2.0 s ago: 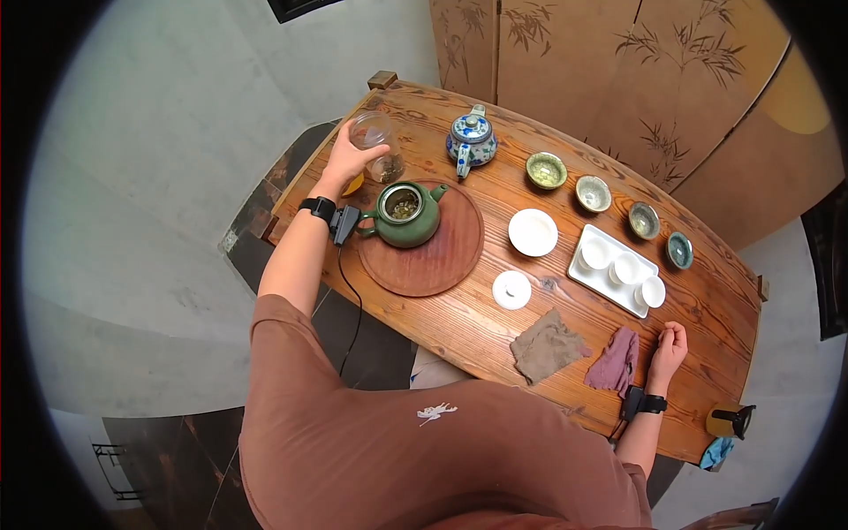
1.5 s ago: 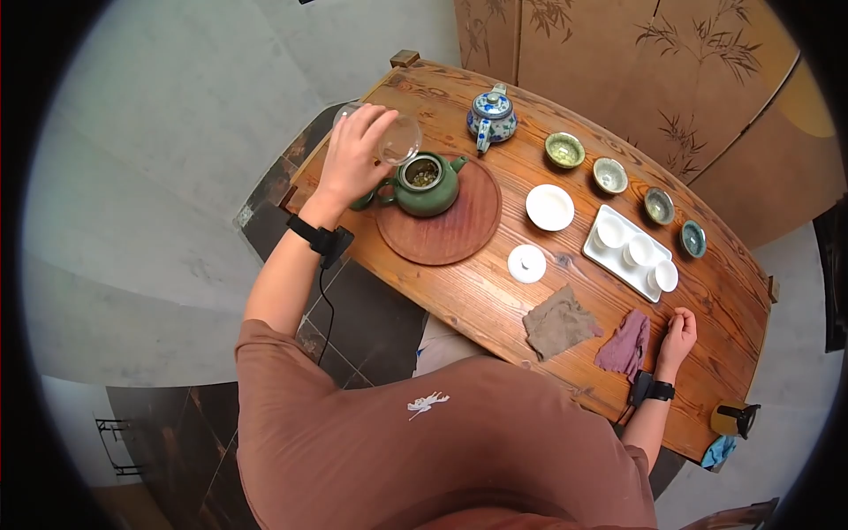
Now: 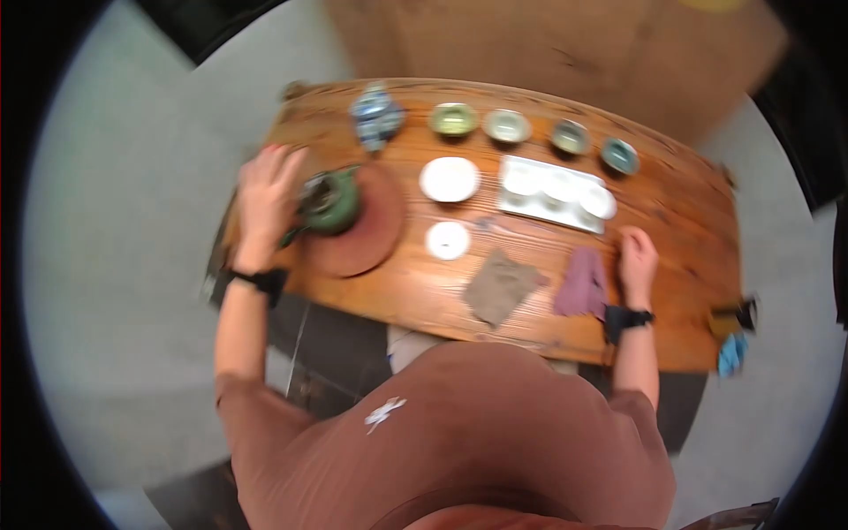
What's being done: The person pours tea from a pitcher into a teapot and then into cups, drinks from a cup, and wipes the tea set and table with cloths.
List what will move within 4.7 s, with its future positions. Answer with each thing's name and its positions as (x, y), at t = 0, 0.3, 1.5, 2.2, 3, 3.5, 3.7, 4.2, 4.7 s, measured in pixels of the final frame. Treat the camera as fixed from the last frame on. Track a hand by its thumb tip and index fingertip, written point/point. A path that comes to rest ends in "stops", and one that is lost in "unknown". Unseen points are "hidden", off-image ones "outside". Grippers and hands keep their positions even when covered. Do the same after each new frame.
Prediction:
clear plastic tea leaf jar: hidden (266, 149) (294, 140) stops
glass pitcher with black handle: (733, 318) (733, 318) (733, 318) (724, 317) (461, 135) (331, 184) (331, 187) (333, 186) (326, 189)
left hand: (283, 189)/(300, 149) (282, 160)/(255, 137) (302, 140)/(277, 128) (304, 224)/(288, 211) (310, 233)/(283, 218) stops
right hand: (625, 234)/(619, 232) (625, 235)/(621, 232) (722, 314)/(730, 316) (738, 314)/(733, 310) (495, 113)/(500, 126) (329, 163)/(341, 168) (323, 168)/(335, 172) (320, 172)/(339, 173) (321, 173)/(333, 178)

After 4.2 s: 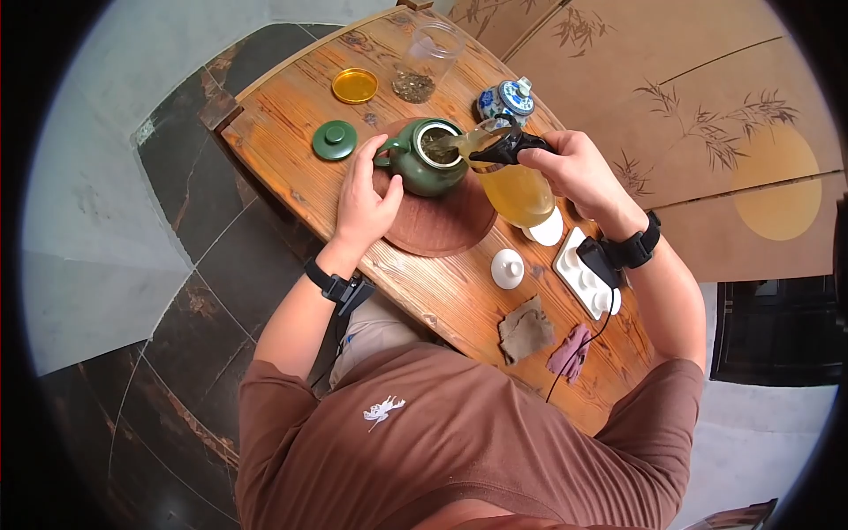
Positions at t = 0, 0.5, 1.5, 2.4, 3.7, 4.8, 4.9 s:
glass pitcher with black handle: (511, 172) (505, 169) (654, 328) (630, 385) (673, 334) (576, 122) (572, 123)
blue and white teapot lid: (517, 94) (517, 94) (517, 94) (516, 95) (475, 273) (472, 285) (472, 285)
right hand: (524, 153)/(525, 165) (525, 156)/(522, 167) (680, 362)/(675, 365) (638, 402)/(634, 405) (694, 355)/(685, 364) (593, 98)/(598, 110) (586, 98)/(590, 109)

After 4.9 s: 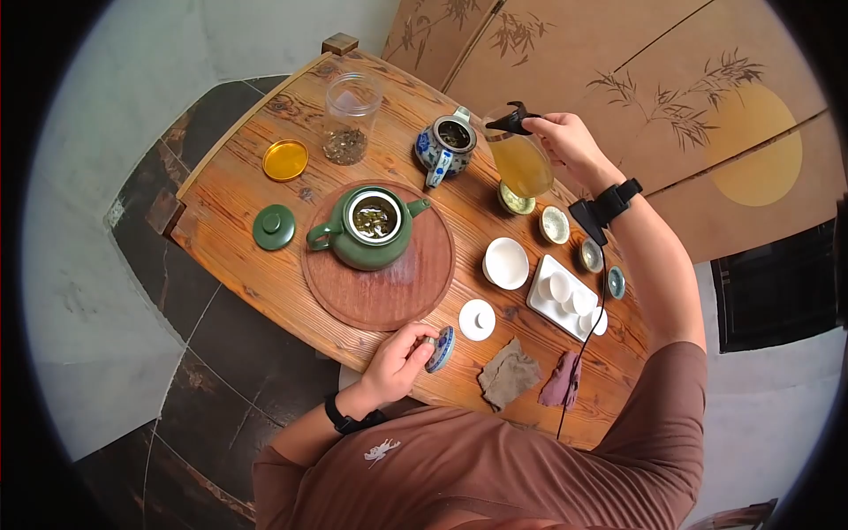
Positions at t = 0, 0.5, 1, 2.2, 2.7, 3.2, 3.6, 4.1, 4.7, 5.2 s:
glass pitcher with black handle: (518, 152) (510, 154) (510, 155) (517, 136) (649, 240) (650, 378) (643, 392) stops
blue and white teapot lid: (440, 348) (440, 349) (440, 349) (439, 348) (436, 344) (506, 276) (481, 136) (469, 135) (460, 139) (451, 130)
left hand: (428, 346)/(434, 336) (430, 348)/(436, 336) (431, 348)/(437, 336) (429, 346)/(435, 336) (432, 341)/(438, 333) (505, 280)/(504, 262) (484, 129)/(476, 121) (467, 131)/(465, 124) (462, 126)/(454, 127) (482, 140)/(486, 121)
right hand: (527, 121)/(535, 134) (509, 120)/(520, 138) (506, 121)/(514, 134) (553, 114)/(564, 134) (706, 274)/(692, 293) (666, 397)/(659, 404) (653, 409)/(646, 416) stops

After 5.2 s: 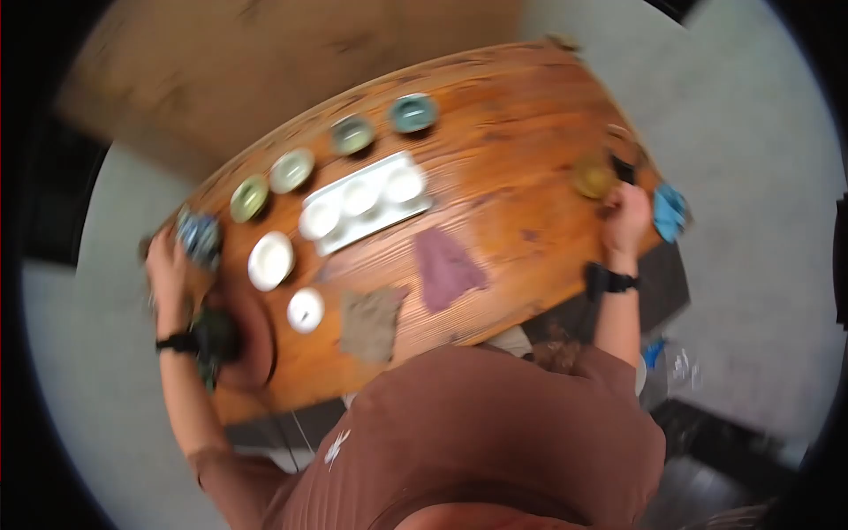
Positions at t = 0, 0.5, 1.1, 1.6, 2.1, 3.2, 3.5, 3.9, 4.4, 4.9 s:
white gaiwan lid: (305, 310) (305, 310) (291, 316) (183, 342) (201, 335) (205, 331) (193, 330) (311, 312) stops
left hand: (177, 241)/(169, 228) (292, 345)/(277, 328) (274, 336)/(261, 323) (175, 354)/(164, 343) (190, 350)/(181, 338) (192, 348)/(180, 342) (186, 338)/(179, 337) (293, 338)/(280, 322) (297, 342)/(275, 322) (202, 380)/(194, 380)
right hand: (628, 185)/(622, 195) (650, 217)/(644, 215) (584, 211)/(580, 209) (574, 207)/(571, 210) (566, 207)/(563, 209) (557, 207)/(555, 213) stops

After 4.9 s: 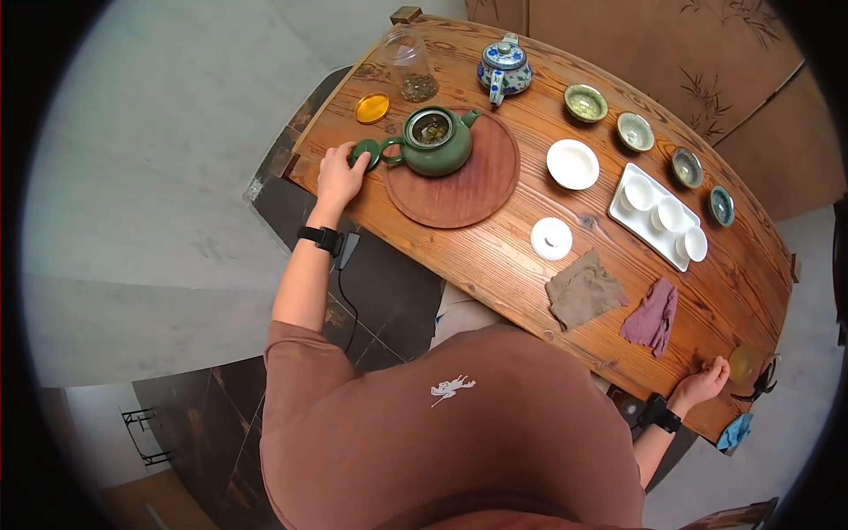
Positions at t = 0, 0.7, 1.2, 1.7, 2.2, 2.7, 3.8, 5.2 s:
green teapot lid: (364, 155) (430, 123) (433, 127) (430, 127) (434, 120) (498, 125) (517, 134) (521, 125)
green ceramic teapot: (436, 142) (436, 142) (436, 142) (436, 142) (442, 135) (500, 144) (506, 148) (509, 139)
left hand: (364, 155)/(350, 145) (426, 128)/(416, 110) (434, 133)/(421, 113) (414, 128)/(402, 127) (416, 121)/(389, 127) (477, 120)/(443, 118) (499, 124)/(462, 113) (503, 111)/(462, 97)

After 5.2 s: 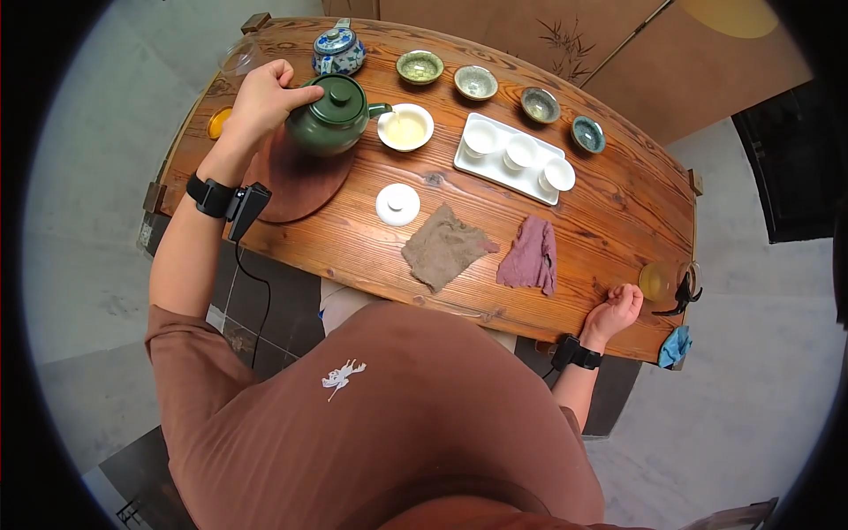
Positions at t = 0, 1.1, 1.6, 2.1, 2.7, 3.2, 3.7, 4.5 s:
green teapot lid: (337, 99) (344, 80) (345, 77) (346, 76) (344, 79) (345, 80) (346, 82) (330, 99)
green ceramic teapot: (329, 117) (330, 100) (330, 96) (331, 95) (331, 97) (332, 98) (333, 99) (336, 115)
left hand: (317, 91)/(274, 88) (324, 71)/(279, 65) (324, 66)/(279, 59) (325, 63)/(280, 57) (325, 67)/(280, 60) (326, 69)/(282, 60) (326, 70)/(282, 61) (307, 95)/(273, 104)

